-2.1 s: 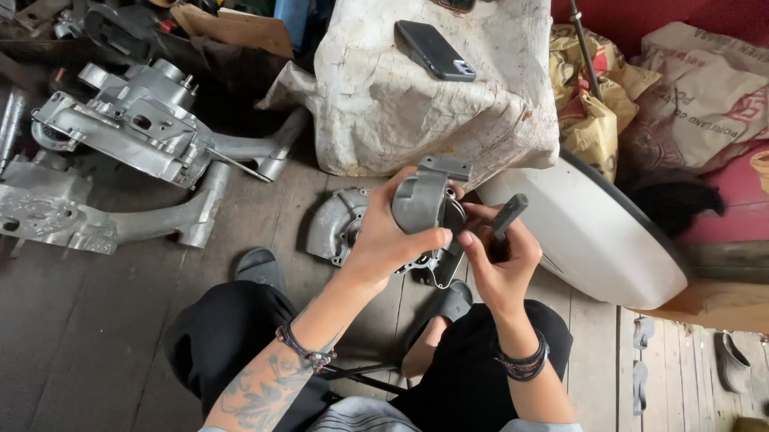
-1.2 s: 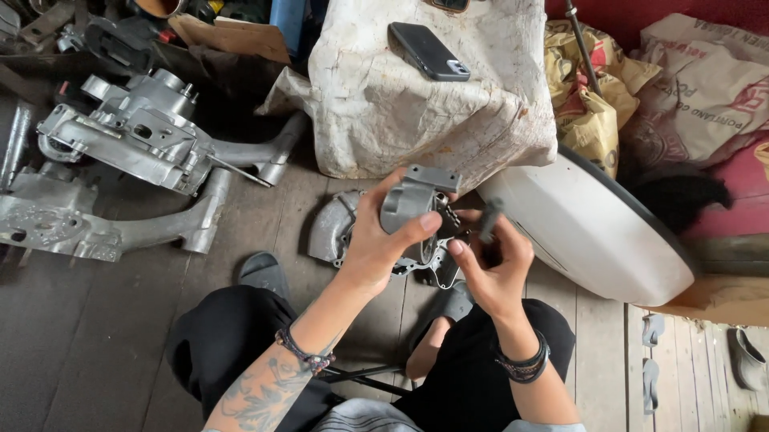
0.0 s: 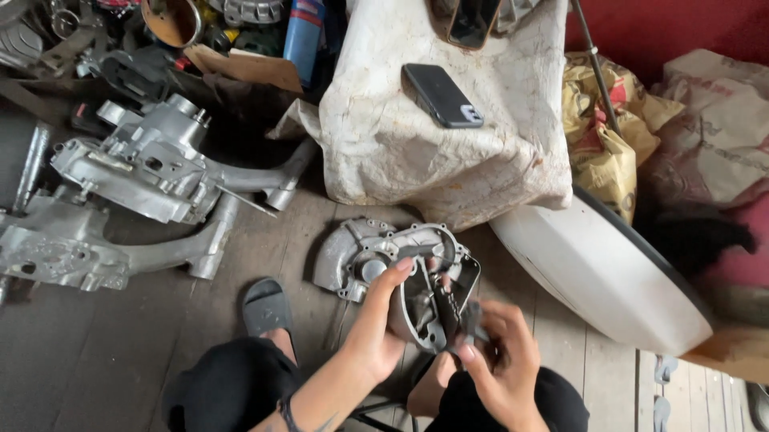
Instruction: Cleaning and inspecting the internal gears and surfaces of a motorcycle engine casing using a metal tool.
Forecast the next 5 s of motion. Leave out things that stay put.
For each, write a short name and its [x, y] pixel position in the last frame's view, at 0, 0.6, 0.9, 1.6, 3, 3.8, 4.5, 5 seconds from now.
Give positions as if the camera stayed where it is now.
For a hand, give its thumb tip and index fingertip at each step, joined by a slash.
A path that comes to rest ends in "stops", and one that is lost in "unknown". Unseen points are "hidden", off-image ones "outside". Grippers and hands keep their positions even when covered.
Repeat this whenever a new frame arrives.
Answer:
small gray metal gear selector housing: [421, 302] [405, 278] [398, 340] outside outside outside outside outside
dark bent-handled wire brush: [470, 330] [466, 303] [495, 403] outside outside outside outside outside
left hand: [410, 261]/[433, 263] [378, 260]/[387, 258] [379, 321]/[380, 326] outside outside outside outside outside
right hand: [462, 343]/[477, 308] [471, 330]/[469, 294] [496, 413]/[502, 366] outside outside outside outside outside

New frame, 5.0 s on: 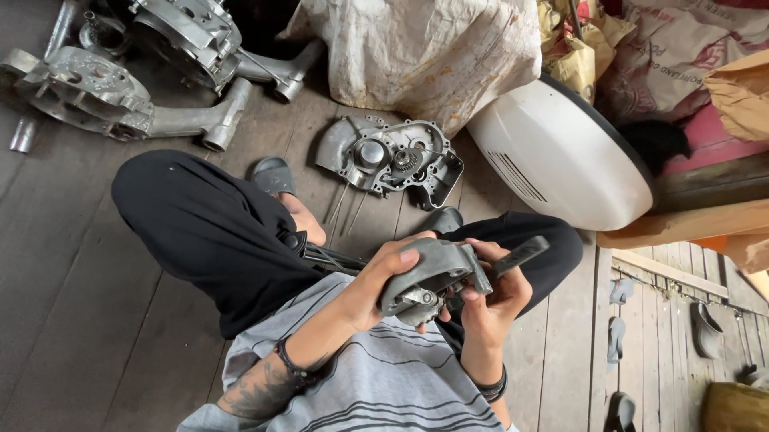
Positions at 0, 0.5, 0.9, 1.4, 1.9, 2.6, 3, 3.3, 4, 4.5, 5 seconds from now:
small gray metal gear selector housing: [430, 278] [423, 277] [425, 273] [428, 267] [420, 244] [399, 275] [402, 274] [402, 264] [397, 270] [403, 270] [402, 275]
dark bent-handled wire brush: [505, 264] [490, 256] [486, 245] [464, 233] [490, 277] [451, 308] [451, 310] [453, 294] [451, 297] [490, 277] [444, 309]
left hand: [416, 252]/[453, 259] [414, 248]/[440, 243] [414, 252]/[444, 227] [433, 243]/[437, 201] [421, 271]/[421, 213] [424, 307]/[390, 230] [429, 317]/[392, 225] [433, 318]/[388, 219] [427, 329]/[386, 215] [430, 322]/[397, 217] [416, 307]/[410, 232]
right hand: [468, 293]/[475, 244] [457, 292]/[459, 240] [473, 270]/[462, 228] [460, 265]/[452, 212] [423, 314]/[480, 249] [454, 302]/[455, 307] [456, 307]/[458, 310] [457, 295]/[457, 305] [456, 283]/[459, 298] [494, 276]/[490, 294] [446, 303]/[449, 311]

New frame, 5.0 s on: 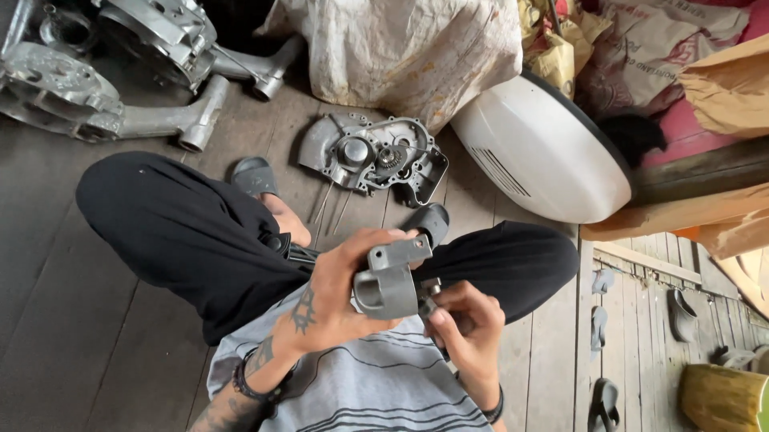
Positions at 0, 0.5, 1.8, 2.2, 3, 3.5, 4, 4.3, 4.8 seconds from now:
small gray metal gear selector housing: [389, 281] [390, 291] [358, 307] [353, 291] [363, 270] [372, 289] [378, 288] [380, 289] [344, 257]
dark bent-handled wire brush: [433, 312] [448, 267] [429, 289] [465, 314] [513, 338] [455, 359] [456, 361] [457, 360] [445, 362]
left hand: [404, 312]/[396, 237] [410, 298]/[405, 256] [381, 344]/[362, 273] [319, 320]/[371, 231] [347, 238]/[394, 215] [365, 272]/[412, 245] [374, 270]/[413, 247] [372, 268]/[411, 248] [320, 215]/[368, 196]
right hand: [434, 306]/[438, 313] [453, 265]/[451, 268] [435, 289]/[440, 296] [466, 321]/[463, 309] [520, 348]/[499, 335] [443, 361]/[419, 328] [420, 339]/[401, 313] [423, 342]/[399, 308] [425, 364]/[391, 336]

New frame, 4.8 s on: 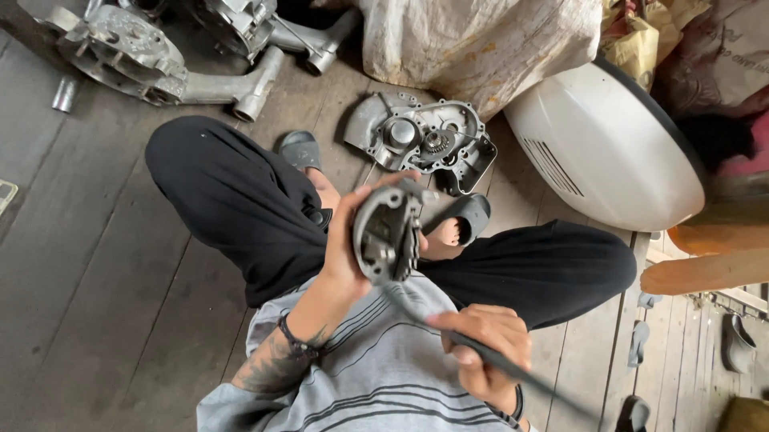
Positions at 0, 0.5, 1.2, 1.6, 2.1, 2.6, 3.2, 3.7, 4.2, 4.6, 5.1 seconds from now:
small gray metal gear selector housing: [388, 234] [416, 242] [441, 275] [445, 275] [443, 274] [451, 275] [449, 270] [455, 273] stops
dark bent-handled wire brush: [487, 353] [576, 326] [528, 351] [533, 346] [636, 343] [563, 340] [592, 326] [575, 332] [586, 339] [565, 341] [564, 346]
left hand: [370, 188]/[419, 174] [400, 221]/[436, 179] [441, 254]/[474, 237] [445, 249]/[474, 231] [442, 244]/[465, 232] [462, 264]/[475, 232] [462, 267]/[466, 228] [464, 265]/[475, 227] [466, 264]/[482, 235] [460, 255]/[478, 238] [459, 254]/[473, 232]
right hand: [466, 352]/[429, 319] [539, 319]/[550, 307] [499, 331]/[510, 309] [501, 319]/[509, 303] [648, 353]/[641, 335] [538, 318]/[538, 303] [597, 313]/[590, 304] [556, 316]/[552, 301] [564, 324]/[558, 303] [537, 321]/[538, 303] [533, 315]/[533, 304]

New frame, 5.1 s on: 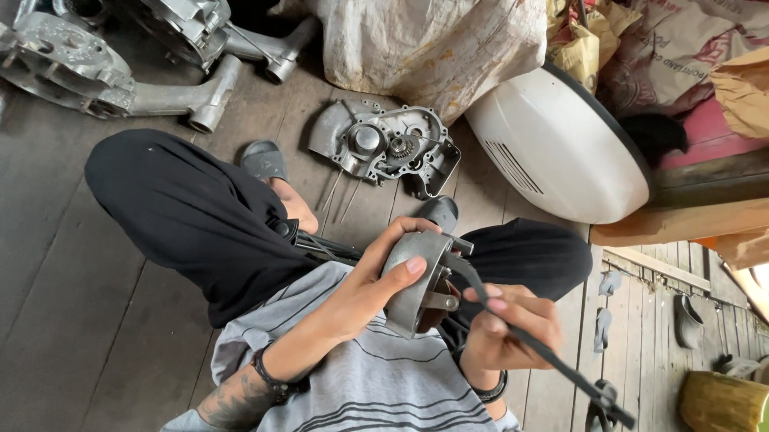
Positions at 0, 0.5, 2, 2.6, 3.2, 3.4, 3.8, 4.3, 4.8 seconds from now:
small gray metal gear selector housing: [419, 281] [416, 274] [414, 282] [408, 272] [410, 269] [405, 266] [408, 271] [409, 268] [381, 270]
dark bent-handled wire brush: [529, 341] [565, 338] [513, 356] [502, 342] [529, 329] [517, 330] [519, 334] [532, 328] [552, 322]
left hand: [423, 259]/[437, 237] [406, 238]/[432, 229] [418, 260]/[438, 251] [407, 239]/[429, 233] [412, 243]/[431, 233] [408, 239]/[423, 228] [406, 238]/[428, 236] [400, 236]/[424, 227] [368, 217]/[404, 228]
right hand: [498, 314]/[498, 302] [559, 330]/[560, 318] [450, 333]/[470, 305] [452, 299]/[457, 295] [494, 286]/[488, 300] [475, 284]/[481, 309] [474, 288]/[480, 312] [502, 286]/[491, 301] [550, 307]/[540, 308]

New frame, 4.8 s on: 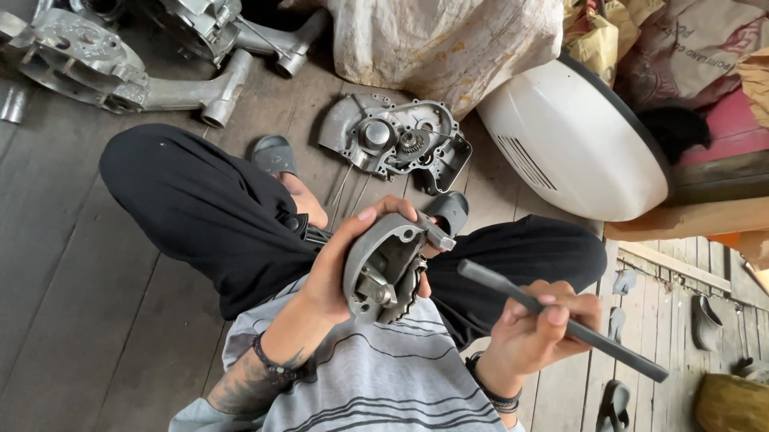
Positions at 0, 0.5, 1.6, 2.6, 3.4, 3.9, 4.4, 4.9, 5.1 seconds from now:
small gray metal gear selector housing: [387, 266] [412, 275] [473, 22] outside [435, 21] [447, 34] outside outside outside
dark bent-handled wire brush: [562, 322] [560, 337] [551, 74] [485, 24] outside [503, 12] [486, 4] [418, 55] [419, 43]
left hand: [375, 212]/[411, 224] [408, 249]/[435, 229] outside outside outside/[448, 8] outside/[446, 28] outside outside outside
right hand: [561, 306]/[550, 307] [560, 351]/[543, 346] [584, 55]/[554, 64] [572, 65]/[481, 9] [457, 34]/outside [449, 21]/[461, 14] [507, 0]/[467, 10] [414, 33]/[403, 55] [419, 28]/[409, 50]

